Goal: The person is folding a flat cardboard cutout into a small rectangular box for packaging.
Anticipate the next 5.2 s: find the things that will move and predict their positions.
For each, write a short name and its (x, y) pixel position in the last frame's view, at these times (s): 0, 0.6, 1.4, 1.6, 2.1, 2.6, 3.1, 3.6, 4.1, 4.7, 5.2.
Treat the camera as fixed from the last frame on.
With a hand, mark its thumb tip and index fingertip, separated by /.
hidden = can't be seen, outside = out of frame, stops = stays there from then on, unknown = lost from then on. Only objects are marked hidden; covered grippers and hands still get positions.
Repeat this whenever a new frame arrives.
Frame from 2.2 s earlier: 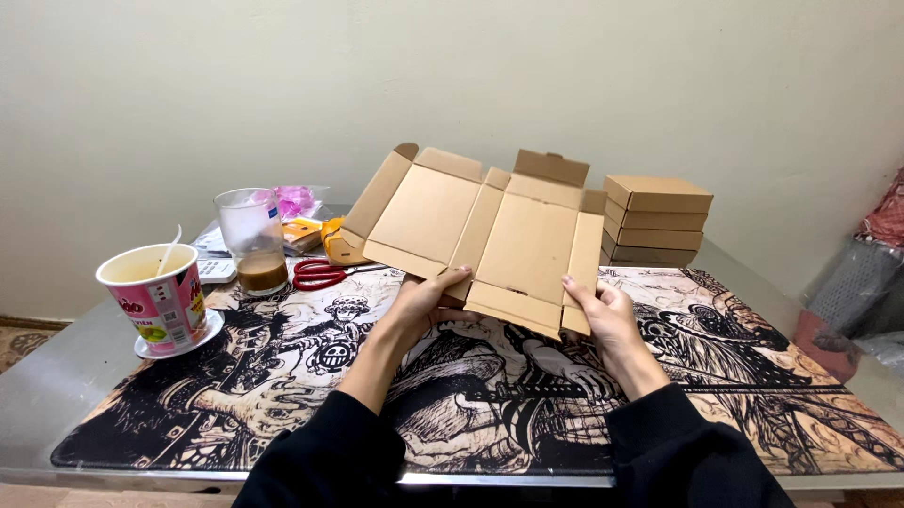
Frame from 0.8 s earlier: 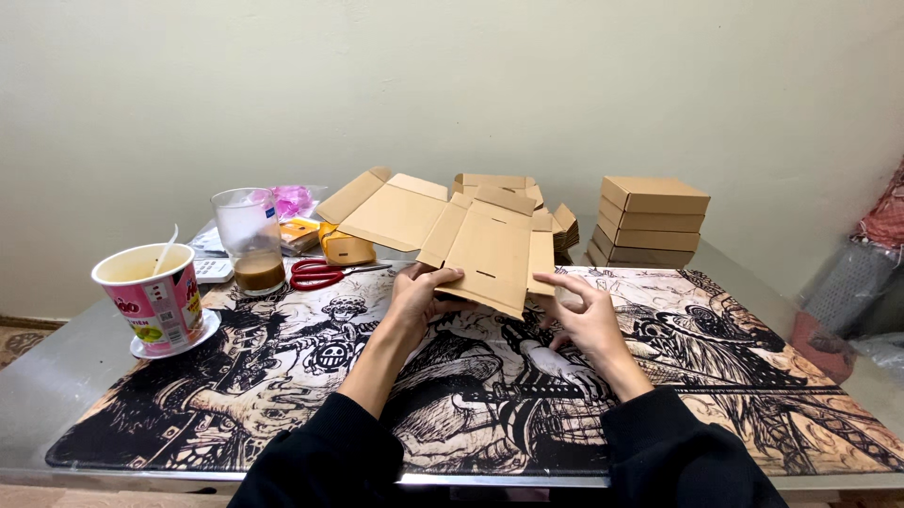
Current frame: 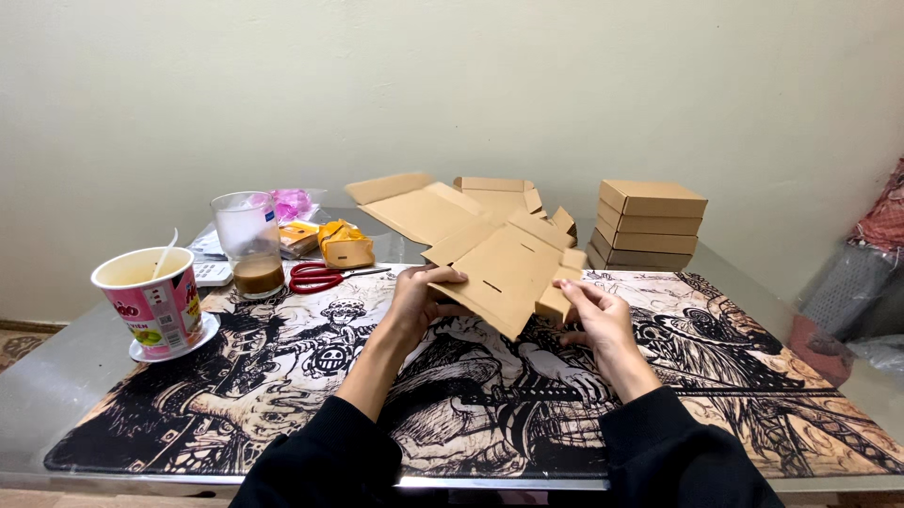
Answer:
brown cardboard box cutout: (473, 244) (483, 247) (494, 237) (499, 237) (486, 227) (457, 226) (474, 231) (499, 234) (499, 239) (499, 244) (516, 237)
left hand: (463, 278)/(460, 272) (461, 274)/(464, 272) (444, 235)/(478, 258) (477, 256)/(495, 264) (474, 268)/(463, 276) (424, 262)/(412, 261) (423, 261)/(429, 272) (485, 286)/(464, 276) (456, 263)/(454, 265) (417, 238)/(437, 239) (460, 255)/(461, 254)
right hand: (563, 278)/(559, 282) (582, 283)/(604, 268) (599, 282)/(619, 260) (601, 282)/(622, 261) (577, 282)/(597, 248) (533, 303)/(537, 277) (544, 301)/(541, 289) (581, 284)/(579, 267) (643, 286)/(618, 287) (564, 288)/(570, 285) (549, 295)/(568, 275)

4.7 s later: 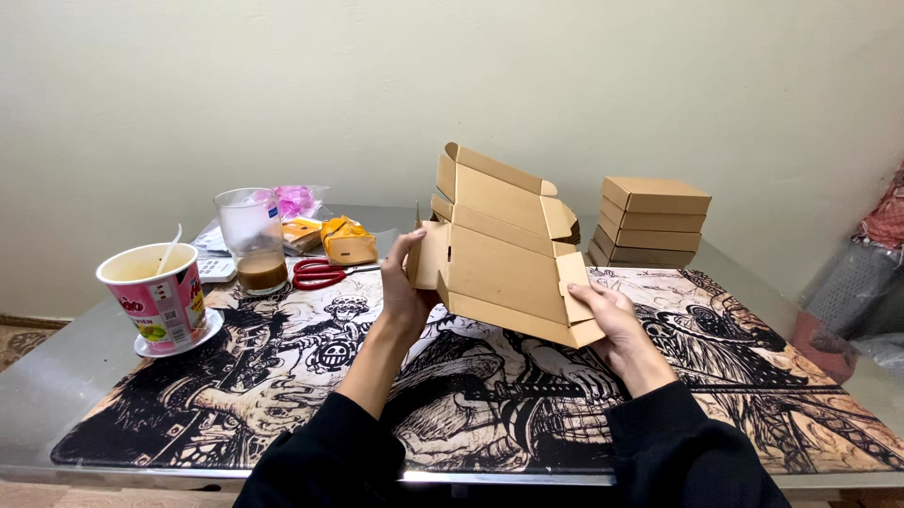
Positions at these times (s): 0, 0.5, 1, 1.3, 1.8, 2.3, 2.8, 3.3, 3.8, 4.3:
brown cardboard box cutout: (503, 240) (520, 233) (509, 233) (533, 238) (543, 252) (522, 301) (513, 305) (511, 302) (501, 311) (504, 314)
left hand: (421, 234)/(440, 235) (464, 251)/(464, 250) (426, 233)/(437, 231) (432, 241)/(445, 234) (434, 237)/(458, 242) (445, 249)/(442, 263) (442, 254)/(438, 269) (439, 245)/(435, 260) (451, 253)/(435, 267) (458, 258)/(436, 272)
right hand: (568, 284)/(574, 282) (553, 291)/(572, 271) (601, 259)/(585, 268) (619, 253)/(596, 259) (614, 261)/(599, 258) (608, 263)/(598, 256) (589, 258)/(581, 256) (602, 284)/(595, 262) (559, 274)/(562, 276) (562, 270)/(578, 249)

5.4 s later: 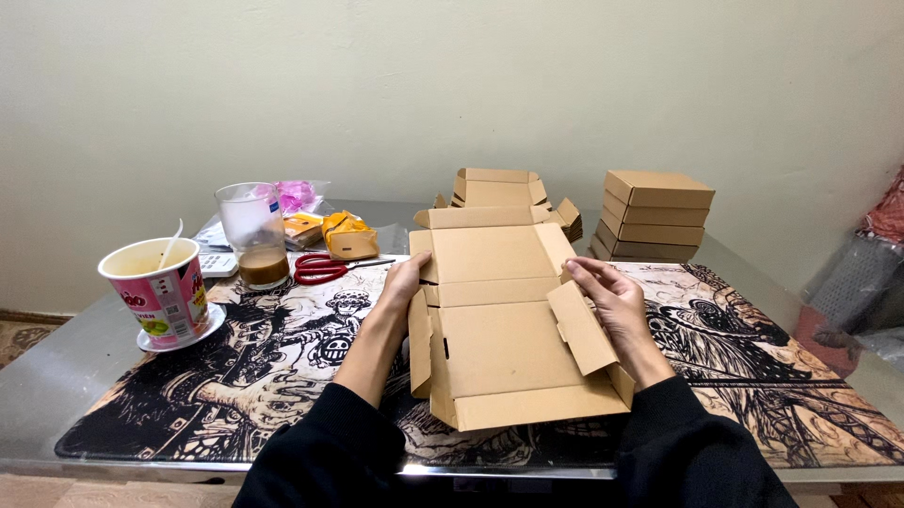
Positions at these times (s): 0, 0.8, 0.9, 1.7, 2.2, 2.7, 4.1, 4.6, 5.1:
brown cardboard box cutout: (503, 305) (498, 303) (498, 303) (497, 305) (495, 303) (496, 303) (507, 286) (522, 277) (523, 298)
left hand: (450, 247)/(437, 263) (440, 248)/(434, 262) (442, 248)/(435, 261) (435, 247)/(428, 260) (438, 244)/(430, 259) (438, 237)/(431, 253) (455, 248)/(451, 255) (452, 243)/(462, 254) (445, 246)/(453, 257)
right hand: (572, 268)/(576, 258) (549, 284)/(555, 270) (554, 285)/(557, 269) (561, 284)/(566, 264) (559, 293)/(560, 278) (551, 297)/(551, 282) (574, 262)/(571, 267) (599, 238)/(584, 249) (603, 248)/(582, 257)

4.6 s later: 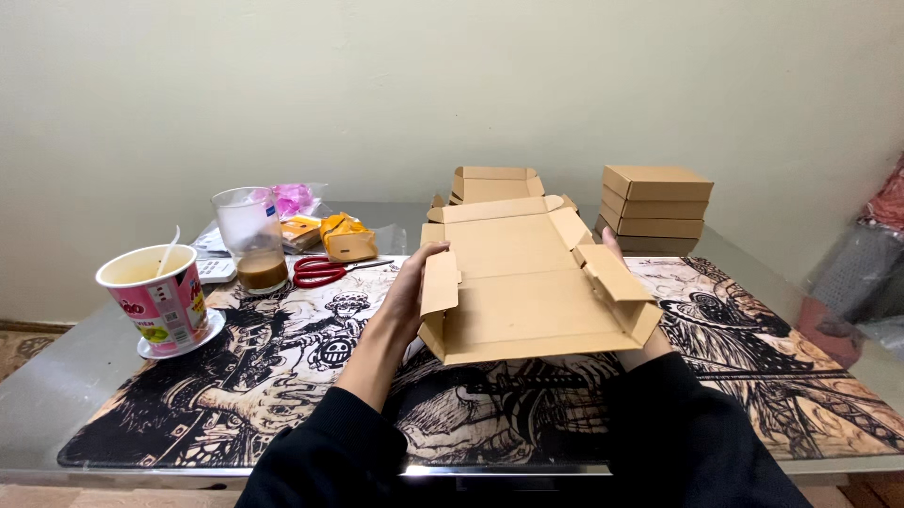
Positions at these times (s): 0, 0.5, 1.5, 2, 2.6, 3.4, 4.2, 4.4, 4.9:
brown cardboard box cutout: (520, 277) (521, 297) (516, 309) (517, 318) (518, 312) (520, 314) (513, 326) (520, 330) (515, 338)
left hand: (448, 244)/(458, 255) (440, 248)/(450, 258) (437, 240)/(460, 258) (460, 239)/(469, 248) (461, 249)/(467, 262) (441, 264)/(445, 272) (458, 266)/(448, 248) (459, 274)/(447, 240) (455, 271)/(448, 247)
right hand: (597, 235)/(582, 246) (601, 245)/(580, 255) (561, 260)/(557, 259) (564, 257)/(558, 259) (589, 251)/(583, 250) (598, 267)/(587, 254) (575, 277)/(575, 248) (574, 271)/(573, 241) (582, 272)/(583, 242)

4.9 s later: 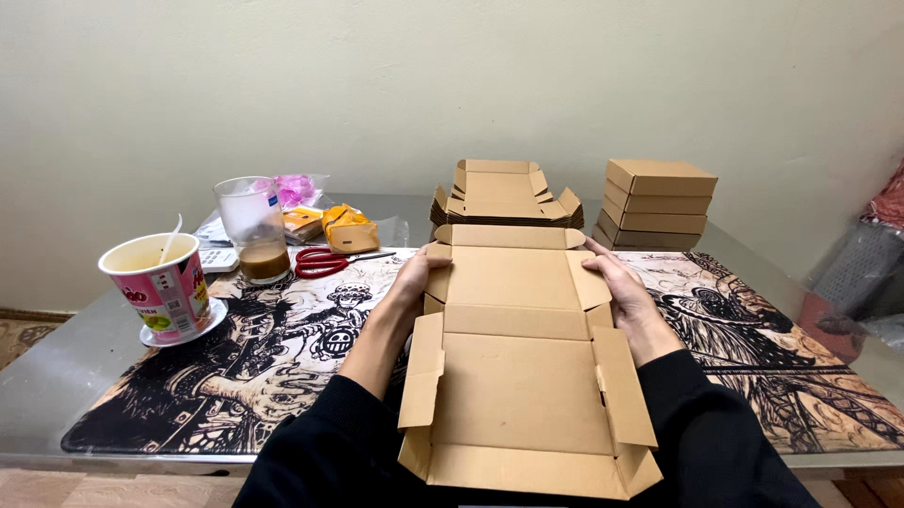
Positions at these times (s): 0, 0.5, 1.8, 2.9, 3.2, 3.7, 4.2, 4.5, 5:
brown cardboard box cutout: (516, 332) (515, 338) (518, 345) (513, 352) (519, 345) (531, 264) (529, 258) (516, 253) (514, 248)
left hand: (456, 264)/(450, 240) (452, 265)/(444, 239) (458, 263)/(458, 234) (457, 247)/(454, 251) (429, 215)/(445, 248) (414, 212)/(474, 230) (436, 215)/(463, 227) (418, 213)/(438, 213) (415, 219)/(433, 218)
right hand: (584, 266)/(585, 236) (576, 282)/(569, 247) (578, 258)/(581, 251) (569, 263)/(574, 252) (575, 270)/(589, 250) (641, 272)/(661, 264) (636, 278)/(651, 263) (599, 263)/(632, 265) (577, 260)/(603, 241)

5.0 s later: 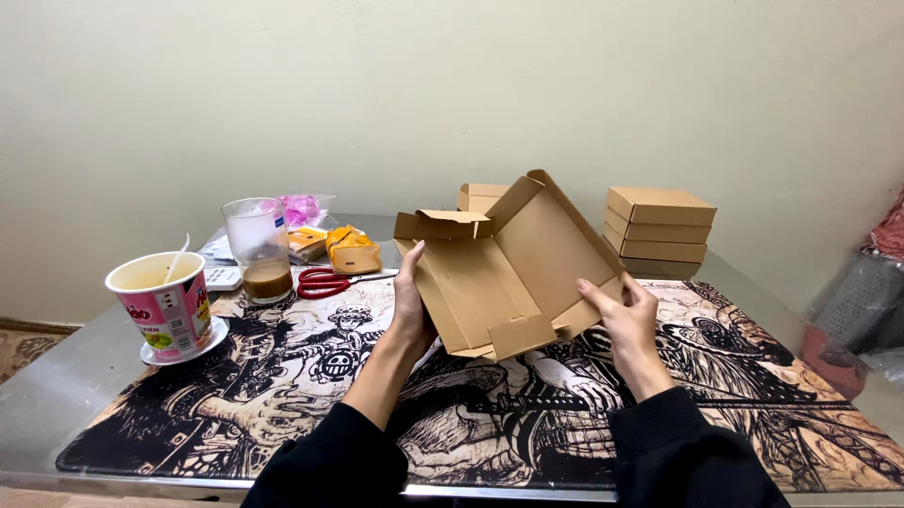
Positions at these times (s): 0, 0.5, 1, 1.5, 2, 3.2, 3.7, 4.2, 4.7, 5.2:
brown cardboard box cutout: (516, 272) (501, 273) (520, 259) (498, 270) (491, 269) (486, 281) (482, 274) (469, 283) (468, 283) (457, 253)
left hand: (421, 242)/(438, 241) (422, 240)/(439, 239) (428, 240)/(442, 242) (432, 236)/(433, 239) (397, 232)/(418, 244) (462, 238)/(480, 253) (465, 243)/(470, 243) (439, 244)/(466, 245) (444, 247)/(468, 251) (435, 240)/(437, 247)
right hand: (578, 285)/(603, 267) (547, 291)/(562, 300) (544, 315)/(570, 293) (513, 320)/(522, 289) (508, 324)/(518, 293) (503, 353)/(506, 269) (504, 339)/(500, 270) (507, 326)/(497, 284) (505, 324)/(495, 283) (516, 303)/(508, 290)

